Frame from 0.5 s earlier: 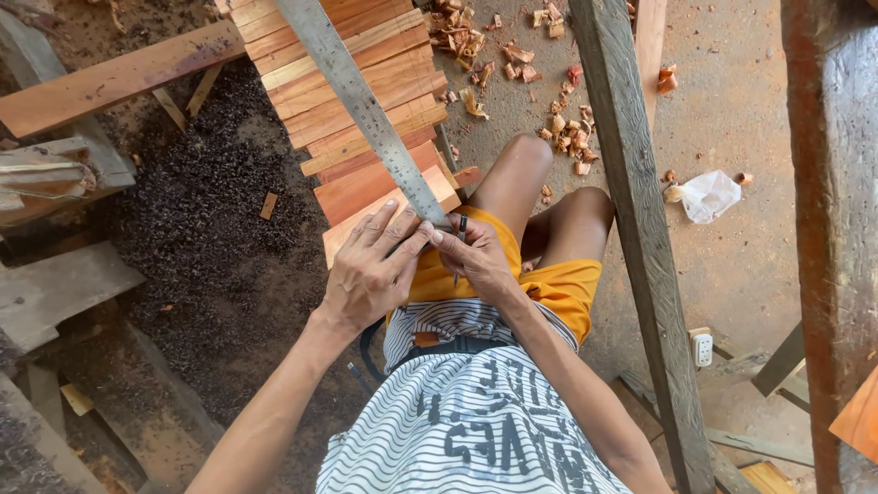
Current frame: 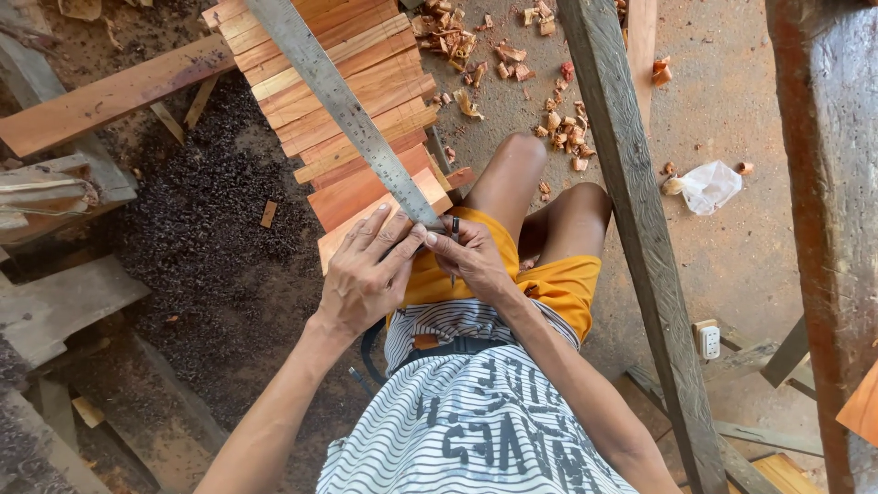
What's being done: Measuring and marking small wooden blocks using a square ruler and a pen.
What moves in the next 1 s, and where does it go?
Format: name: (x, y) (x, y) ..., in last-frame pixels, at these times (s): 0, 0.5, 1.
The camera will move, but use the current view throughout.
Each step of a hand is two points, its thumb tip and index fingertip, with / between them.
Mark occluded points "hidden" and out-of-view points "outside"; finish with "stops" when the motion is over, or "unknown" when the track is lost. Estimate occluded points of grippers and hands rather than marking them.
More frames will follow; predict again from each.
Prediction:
pen with black end: (454, 247) (509, 236) (473, 241)
right hand: (433, 236)/(423, 236) (500, 214)/(478, 207) (466, 229)/(457, 210)

